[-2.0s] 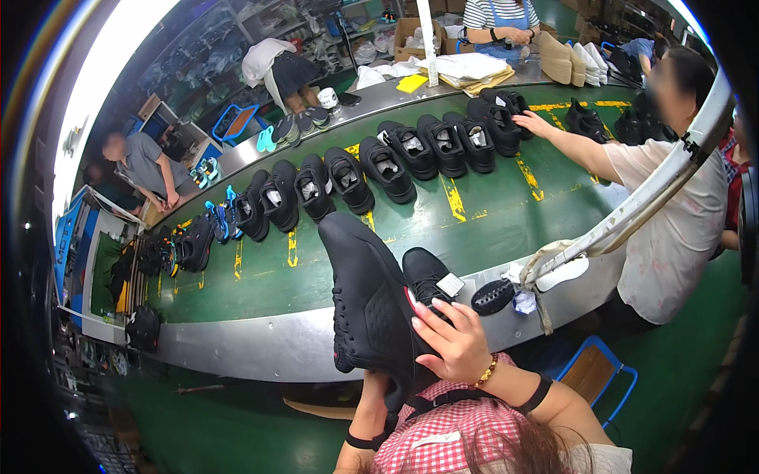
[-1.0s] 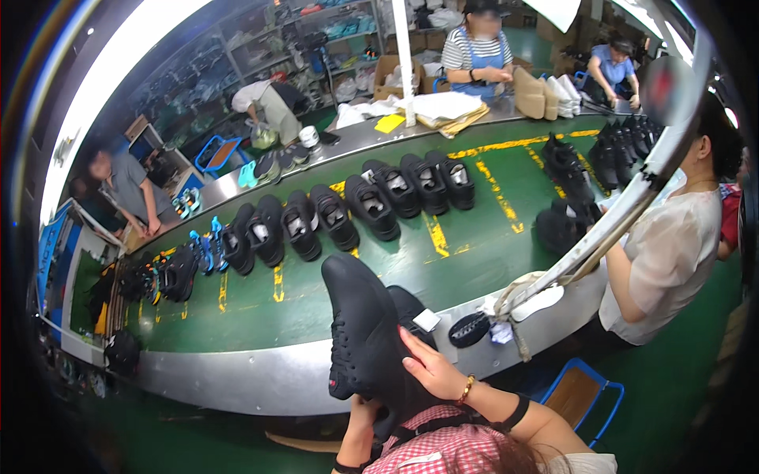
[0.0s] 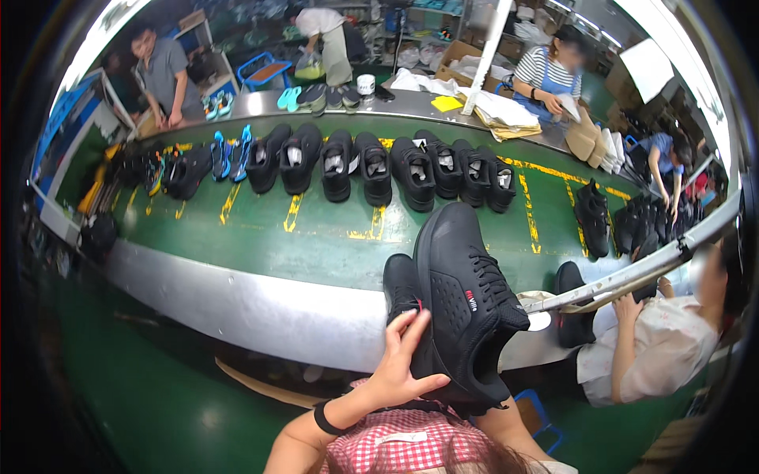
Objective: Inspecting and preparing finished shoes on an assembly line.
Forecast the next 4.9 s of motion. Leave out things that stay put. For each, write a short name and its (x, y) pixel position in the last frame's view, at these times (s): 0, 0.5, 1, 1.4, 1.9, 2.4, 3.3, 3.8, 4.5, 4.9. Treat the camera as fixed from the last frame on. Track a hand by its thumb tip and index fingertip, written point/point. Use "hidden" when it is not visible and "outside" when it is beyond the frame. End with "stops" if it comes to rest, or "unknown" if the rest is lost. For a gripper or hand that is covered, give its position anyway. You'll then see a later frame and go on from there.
black sneaker with red accent: (465, 302) (454, 308) (334, 305) (324, 281) (323, 276) (325, 288) (321, 289) (316, 286) (304, 282) (305, 292)
black sneaker with hang tag: (402, 286) (402, 286) (402, 286) (395, 307) (392, 307) (390, 308) (383, 309) (378, 307) (368, 300) (359, 303)
left hand: (445, 384)/(417, 315) (433, 377)/(398, 318) (313, 343)/(307, 313) (329, 315)/(325, 288) (319, 278)/(319, 263) (340, 281)/(332, 281) (337, 270)/(328, 275) (333, 271)/(326, 275) (296, 306)/(271, 277) (295, 328)/(294, 306)
right hand: (465, 317)/(439, 306) (453, 319)/(430, 310) (364, 345)/(363, 327) (398, 330)/(394, 315) (391, 305)/(387, 299) (386, 300)/(384, 295) (376, 301)/(376, 296) (371, 301)/(371, 295) (342, 359)/(342, 338) (315, 350)/(305, 331)

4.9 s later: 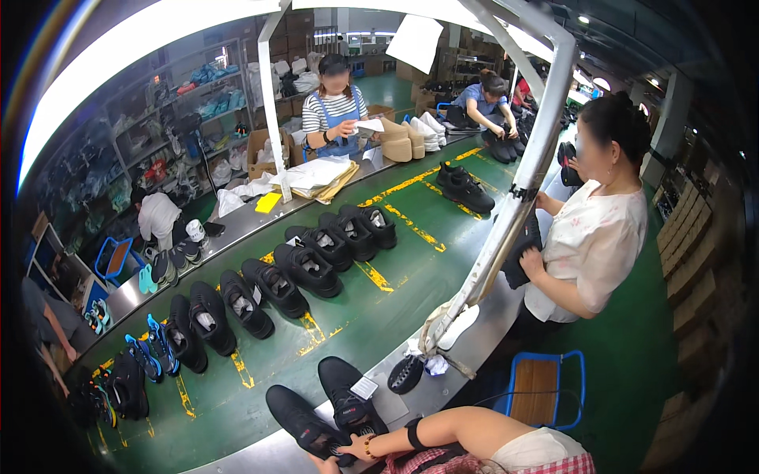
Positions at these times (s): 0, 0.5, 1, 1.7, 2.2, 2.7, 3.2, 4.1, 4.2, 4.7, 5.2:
black sneaker with red accent: (305, 423) (290, 313) (396, 151) (441, 207) (428, 210) stops
black sneaker with hang tag: (349, 397) (337, 319) (406, 184) (419, 220) (413, 227) stops
black sneaker with red accent: (355, 232) (355, 232) (355, 232) (355, 232) (355, 232) (361, 234) (330, 271) (305, 439) (307, 440) (275, 452) (267, 452)
black sneaker with hang tag: (376, 225) (376, 225) (376, 225) (376, 225) (376, 225) (387, 223) (367, 242) (333, 407) (335, 406) (332, 403) (325, 406)
left hand: (327, 453)/(308, 439) (305, 456)/(301, 453) (339, 463)/(340, 462) (332, 432)/(328, 432) (337, 441)/(332, 440) (335, 455)/(329, 453) (315, 440)/(308, 432) (338, 463)/(321, 455) (336, 466)/(325, 456) outside/(296, 465) outside/(286, 465)
right hand: (357, 455)/(335, 449) (313, 313)/(314, 317) (418, 165)/(417, 167) (420, 190)/(430, 191) (374, 259)/(377, 245) (377, 248)/(387, 236) (314, 276)/(327, 253) (369, 424)/(367, 401) (365, 421)/(363, 398) (365, 414)/(355, 410) (356, 417)/(344, 410)

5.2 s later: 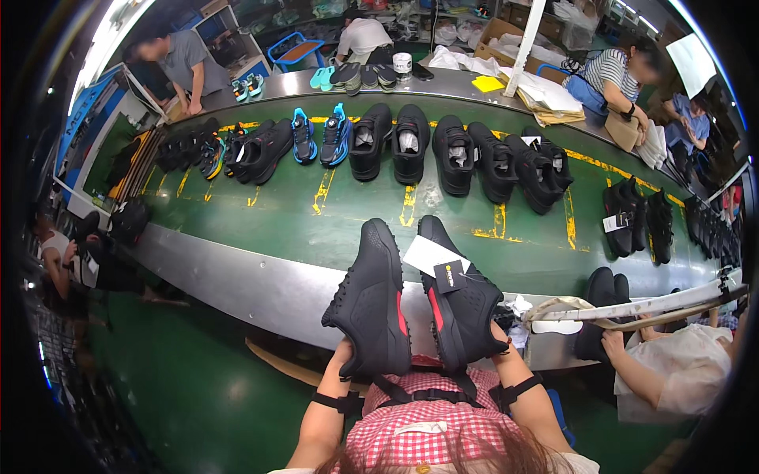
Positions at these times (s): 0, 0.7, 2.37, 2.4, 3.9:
black sneaker with red accent: (372, 301) (341, 279) (327, 278) stops
black sneaker with hang tag: (459, 296) (430, 274) (350, 321) (352, 321) (351, 313)
left hand: (363, 340)/(373, 321) (342, 332)/(319, 299) (327, 321)/(315, 298) (331, 323)/(318, 301) (362, 336)/(356, 311)
right hand: (475, 326)/(467, 311) (473, 325)/(462, 304) (411, 352)/(399, 342) (408, 353)/(397, 340) (490, 294)/(490, 296)

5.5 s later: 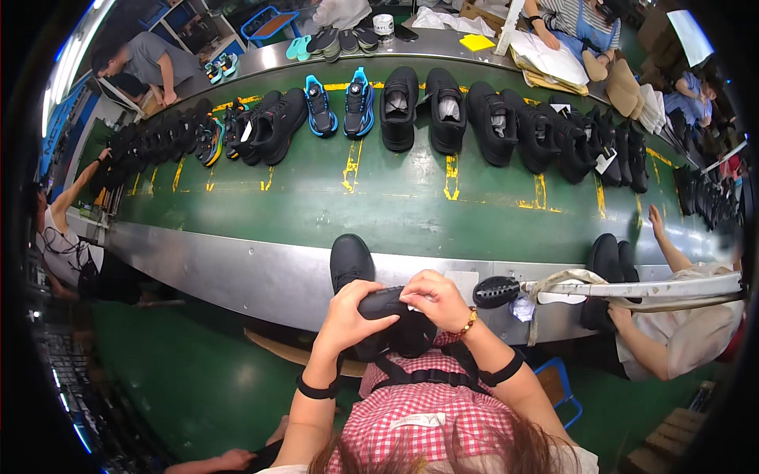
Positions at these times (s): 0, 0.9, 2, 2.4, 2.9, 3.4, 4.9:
black sneaker with hang tag: (398, 318) hidden hidden hidden (355, 315) (349, 314) hidden
small white wiping cloth: (413, 306) (402, 300) (389, 297) (388, 299) (374, 296) (375, 293) (356, 299)
right hand: (408, 300)/(407, 297) (396, 295)/(396, 292) (383, 292)/(381, 288) (382, 294)/(379, 290) (370, 290)/(372, 288) (371, 294)/(373, 290) (351, 294)/(353, 290)

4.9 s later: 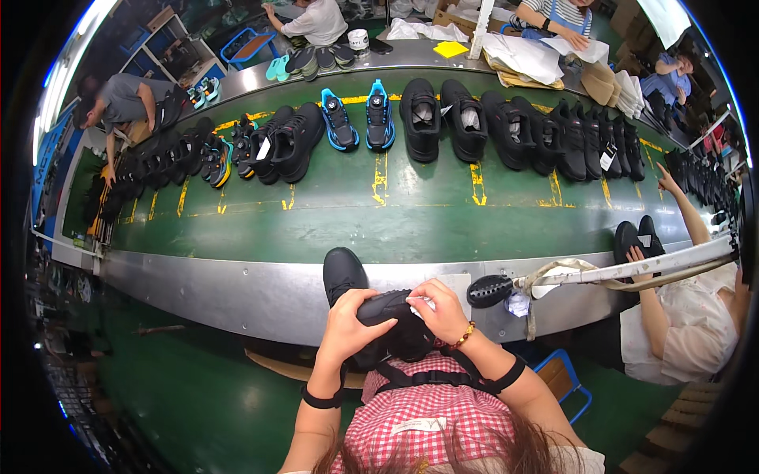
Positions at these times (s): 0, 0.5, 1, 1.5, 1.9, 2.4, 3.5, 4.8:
black sneaker with hang tag: hidden (389, 320) (374, 319) (370, 326) (367, 326) (374, 318) hidden hidden
small white wiping cloth: (419, 306) (411, 304) (387, 308) (376, 307) (371, 307) (395, 305) (380, 304) (362, 303)
right hand: (413, 302)/(415, 297) (405, 300)/(406, 297) (386, 305)/(389, 301) (380, 303)/(380, 299) (375, 303)/(376, 299) (390, 302)/(390, 300) (376, 298)/(376, 294) (358, 296)/(357, 293)

